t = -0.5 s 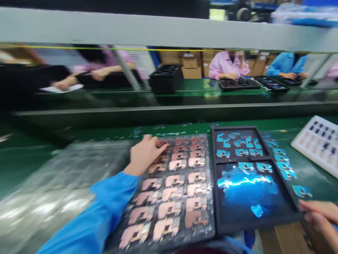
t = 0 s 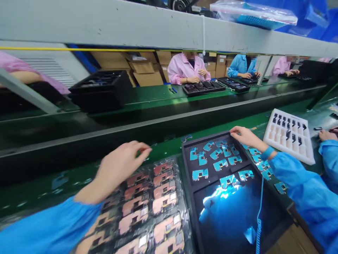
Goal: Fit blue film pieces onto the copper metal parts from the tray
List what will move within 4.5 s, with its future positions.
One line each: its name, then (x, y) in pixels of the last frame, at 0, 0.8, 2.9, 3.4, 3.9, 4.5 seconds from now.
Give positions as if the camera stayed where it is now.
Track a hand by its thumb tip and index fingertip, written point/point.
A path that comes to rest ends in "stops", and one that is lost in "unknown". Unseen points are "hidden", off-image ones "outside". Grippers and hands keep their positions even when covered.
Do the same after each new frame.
copper metal part with peelable blue film: hidden (218, 148) (265, 100) (250, 143) outside outside
blue-filmed metal part: hidden hidden (270, 188) (286, 170) (284, 166) (280, 173)
left hand: (146, 150)/(147, 153) (224, 146)/(217, 145) (263, 105)/(263, 102) unknown
right hand: (231, 133)/(228, 133) (253, 184)/(254, 159) (282, 178)/(276, 168) (290, 169)/(293, 165) (285, 166)/(287, 164) outside

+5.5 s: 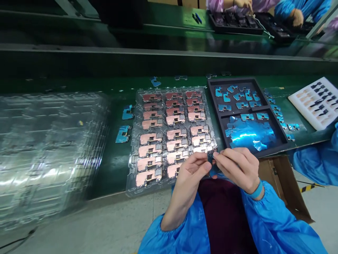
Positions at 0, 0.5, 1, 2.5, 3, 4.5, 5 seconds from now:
copper metal part with peelable blue film: (212, 157) (207, 157) (196, 144) (149, 109) hidden hidden hidden
blue-filmed metal part: hidden hidden hidden hidden (201, 71) (108, 111) (119, 149)
blue film piece: (212, 157) (209, 166) (250, 153) (258, 146) hidden hidden hidden
left hand: (212, 162)/(208, 160) (202, 155)/(205, 154) (198, 145)/(197, 145) (149, 109)/(156, 109) (202, 72)/(201, 75) (107, 114)/(100, 111) (115, 153)/(115, 151)
right hand: (216, 162)/(208, 160) (216, 172)/(214, 173) (251, 153)/(249, 154) unknown

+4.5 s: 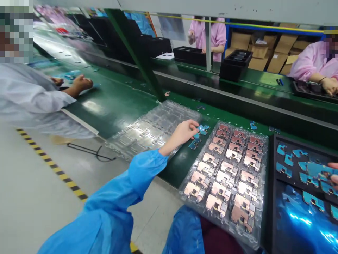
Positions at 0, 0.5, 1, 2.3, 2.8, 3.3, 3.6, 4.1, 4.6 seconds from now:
blue-filmed metal part: (201, 130) (188, 154) hidden (187, 158) stops
blue-filmed metal part: hidden hidden (297, 168) (325, 140) (266, 122) (212, 126) (203, 126) stops
blue-filmed metal part: hidden hidden hidden hidden (230, 108) (205, 123) (197, 127) (203, 133) (203, 133)
left hand: (200, 132)/(198, 128) (186, 156)/(186, 154) (204, 134)/(201, 133) unknown

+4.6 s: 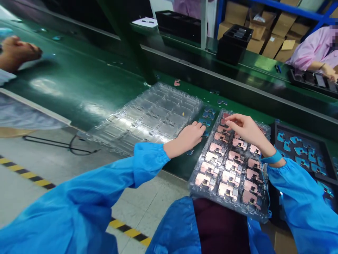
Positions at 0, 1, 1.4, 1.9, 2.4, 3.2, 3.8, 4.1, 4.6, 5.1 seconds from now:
copper metal part with peelable blue film: hidden hidden hidden (232, 106) (224, 118) (193, 150) (190, 144) (228, 185) (252, 187) (254, 189)
left hand: (199, 135)/(201, 133) (194, 141)/(203, 140) (221, 110)/(222, 113) (232, 108)/(234, 105) (238, 121)/(232, 119) (190, 147)/(191, 145) (194, 145)/(195, 144) (228, 168)/(236, 168) (256, 188)/(252, 178) (257, 195)/(252, 189)
right hand: (227, 122)/(225, 123) (288, 118)/(283, 119) (281, 125)/(286, 126) (278, 122)/(284, 125) (257, 107)/(252, 114) (246, 160)/(243, 157) (262, 177)/(253, 170) (247, 192)/(243, 181) (262, 192)/(257, 188) (265, 191)/(263, 191)

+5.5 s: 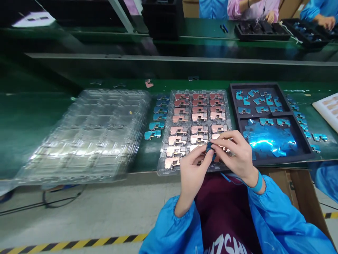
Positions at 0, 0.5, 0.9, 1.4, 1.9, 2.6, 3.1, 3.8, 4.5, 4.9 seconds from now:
copper metal part with peelable blue film: (210, 148) (209, 149) (209, 144) (215, 143) (212, 142) (214, 136) (213, 141) (215, 147) stops
blue film piece: (210, 147) (211, 154) (211, 152) (217, 150) (216, 153) (274, 132) hidden hidden hidden hidden
left hand: (213, 150)/(213, 148) (207, 148)/(209, 147) (204, 141)/(210, 142) (214, 143)/(216, 144) (210, 138)/(211, 141) (216, 139)/(215, 136) (216, 141)/(216, 143) (223, 147)/(214, 151) (222, 149)/(211, 153) (221, 148)/(210, 153)
right hand: (215, 144)/(210, 142) (216, 160)/(207, 157) (220, 164)/(212, 165) (221, 160)/(214, 157) (222, 165)/(217, 167) (271, 132)/(271, 126) (222, 148)/(222, 144) (228, 147)/(224, 142) (227, 145)/(227, 146) (227, 148)/(229, 150)

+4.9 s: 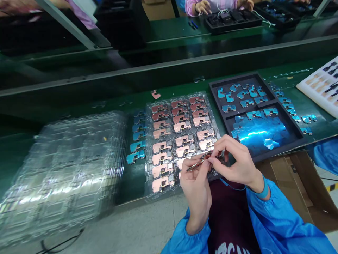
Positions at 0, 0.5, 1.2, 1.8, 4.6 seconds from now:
copper metal part with peelable blue film: (200, 161) (200, 161) (203, 160) (201, 163) (159, 119)
left hand: (208, 158)/(198, 164) (207, 158)/(199, 164) (212, 158)/(205, 158) (210, 157)/(202, 160) (163, 119)/(163, 123)
right hand: (213, 157)/(214, 160) (211, 157)/(213, 158) (213, 155)/(215, 157) (211, 153)/(211, 158) (258, 70)/(261, 72)

